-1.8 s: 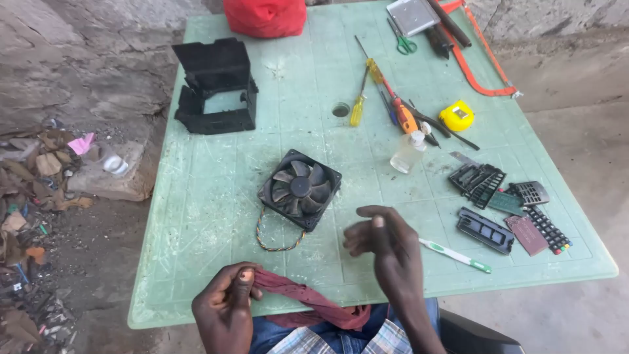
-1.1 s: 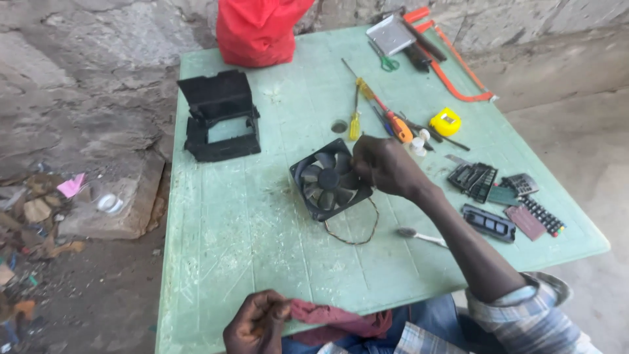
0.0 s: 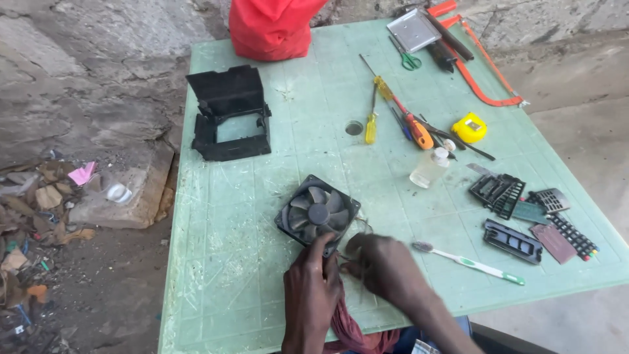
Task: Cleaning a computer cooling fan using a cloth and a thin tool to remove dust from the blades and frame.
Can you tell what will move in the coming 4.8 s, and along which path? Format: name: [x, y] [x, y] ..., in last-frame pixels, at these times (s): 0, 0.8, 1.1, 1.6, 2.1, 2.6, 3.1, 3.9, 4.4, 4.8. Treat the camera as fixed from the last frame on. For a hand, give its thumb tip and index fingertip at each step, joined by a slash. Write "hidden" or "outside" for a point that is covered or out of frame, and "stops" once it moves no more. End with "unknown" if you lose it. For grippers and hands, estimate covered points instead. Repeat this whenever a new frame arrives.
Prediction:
black computer cooling fan: [317, 213] [334, 235] [334, 233] [334, 233] [338, 229] [343, 224] stops
maroon cloth: [351, 332] [375, 350] [356, 334] [367, 327] [384, 310] [383, 303] [381, 300] [382, 292] stops
thin metal tool: hidden hidden hidden [412, 308] [417, 271] [401, 259] [411, 257] [425, 248] [425, 259] [418, 222]
left hand: [334, 259]/[334, 235] [364, 278]/[359, 262] [332, 300]/[328, 300] [366, 292]/[363, 294] [372, 267]/[316, 220] [372, 259]/[368, 252] [374, 260]/[369, 256] [374, 259]/[370, 258] [377, 260]/[367, 248] [371, 255]/[370, 260]
right hand: [347, 270]/[351, 254] [373, 173]/[355, 171] [425, 212]/[401, 206] [372, 301]/[370, 298] [384, 268]/[384, 268] [372, 258]/[370, 258] [375, 252]/[380, 254] [408, 253]/[396, 256] [380, 257]/[386, 258] [376, 249]/[384, 250]

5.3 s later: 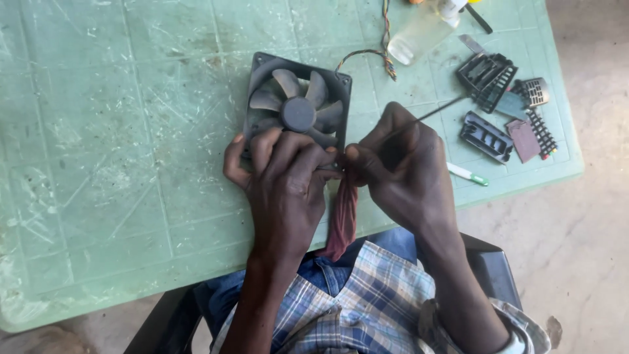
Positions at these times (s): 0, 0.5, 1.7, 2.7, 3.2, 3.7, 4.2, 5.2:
thin metal tool: [411, 123] [420, 158] [417, 130] [428, 127] [404, 144] [416, 150] [411, 152] [419, 148]
left hand: [323, 164]/[330, 169] [333, 151]/[332, 160] [314, 174]/[330, 166] [337, 154]/[337, 170] [327, 152]/[328, 172] [326, 152]/[319, 170] [313, 160]/[317, 169] [324, 157]/[328, 171]
right hand: [342, 148]/[365, 159] [346, 162]/[363, 166] [355, 154]/[371, 147] [370, 144]/[386, 141] [355, 144]/[358, 149] [354, 144]/[360, 155] [342, 152]/[355, 160] [354, 155]/[361, 170]

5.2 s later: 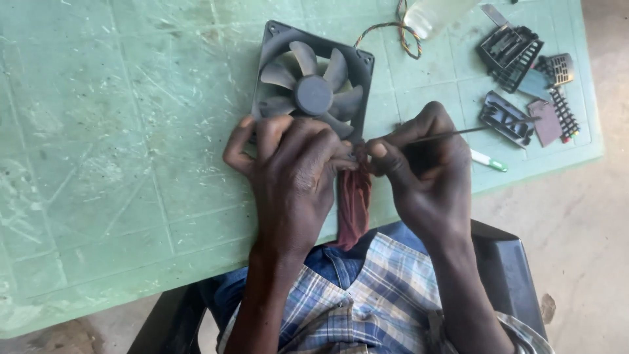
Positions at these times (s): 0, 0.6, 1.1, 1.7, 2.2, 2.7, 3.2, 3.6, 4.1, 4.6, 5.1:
black computer cooling fan: [313, 94] [315, 93] [315, 95] [319, 91] [319, 91] [321, 90] [313, 89] [326, 89] [325, 90] [260, 82] [273, 105]
thin metal tool: [447, 135] [449, 132] [452, 134] [453, 144] [446, 124] [452, 125] [494, 136] [515, 137] [527, 153] [494, 149] [385, 184]
left hand: [337, 145]/[342, 161] [349, 144]/[353, 159] [342, 141]/[338, 168] [348, 141]/[338, 167] [358, 142]/[352, 167] [358, 140]/[354, 168] [354, 129]/[349, 156] [390, 138]/[358, 149] [350, 172]/[335, 19] [314, 136]/[220, 21] [344, 133]/[240, 61]
right hand: [373, 143]/[379, 159] [379, 135]/[386, 149] [368, 140]/[378, 147] [373, 143]/[388, 157] [375, 121]/[384, 144] [402, 130]/[419, 135] [431, 129]/[448, 143] [460, 125]/[434, 111] [483, 125]/[428, 127] [453, 129]/[416, 135] [366, 142]/[365, 143]

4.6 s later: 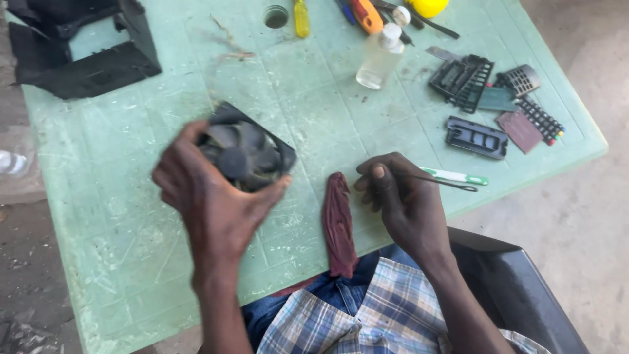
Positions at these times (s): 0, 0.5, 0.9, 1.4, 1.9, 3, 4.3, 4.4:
black computer cooling fan: [237, 160] [249, 173] [240, 172] [235, 164] [235, 158] [237, 165] stops
maroon cloth: [339, 225] [334, 232] [327, 224] [317, 218] [318, 213] [334, 217] stops
thin metal tool: [418, 177] [355, 217] [336, 191] [354, 184] [371, 176] [358, 159] [349, 123] [346, 122]
left hand: [288, 188]/[203, 131] [312, 182]/[219, 151] [299, 192]/[229, 151] [282, 165]/[289, 159] [282, 159]/[286, 160] [290, 159]/[276, 152] [291, 166]/[288, 163] [288, 165]/[290, 167]
right hand: [375, 169]/[359, 175] [332, 185]/[333, 186] [299, 157]/[298, 165] [303, 145]/[299, 148] [326, 163]/[321, 161] [330, 163]/[324, 155] [304, 141]/[314, 140] [301, 143]/[306, 150]

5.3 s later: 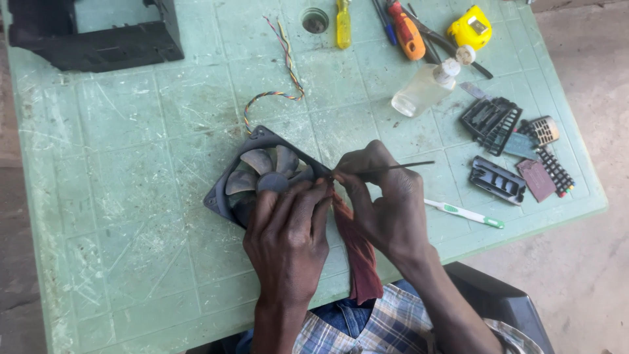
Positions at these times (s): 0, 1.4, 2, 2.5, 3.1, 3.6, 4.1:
thin metal tool: [385, 168] [402, 163] [395, 162] [395, 161] [384, 168] [399, 157] [397, 150]
left hand: [325, 188]/[329, 189] [334, 191]/[334, 175] [330, 191]/[332, 176] [326, 185]/[328, 177] [329, 186]/[321, 169] [328, 187]/[329, 178] [330, 187]/[329, 189]
right hand: [337, 172]/[339, 172] [351, 171]/[350, 178] [345, 170]/[348, 176] stops

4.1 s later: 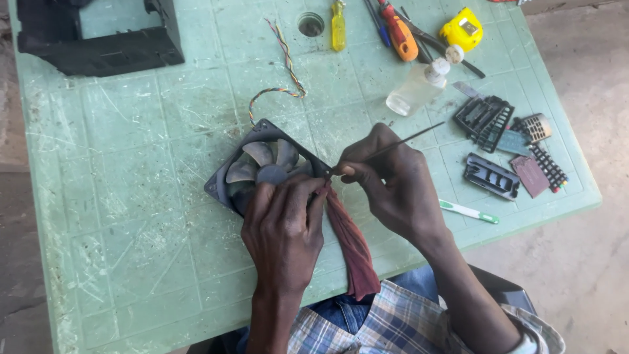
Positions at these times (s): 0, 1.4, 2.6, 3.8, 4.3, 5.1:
thin metal tool: [389, 147] [361, 146] [343, 141] [394, 161] [389, 167] [395, 161]
right hand: [340, 164]/[337, 170] [332, 161]/[335, 169] [332, 167]/[328, 171] [342, 169]/[345, 171] [338, 179]/[339, 178] [347, 168]/[336, 173]

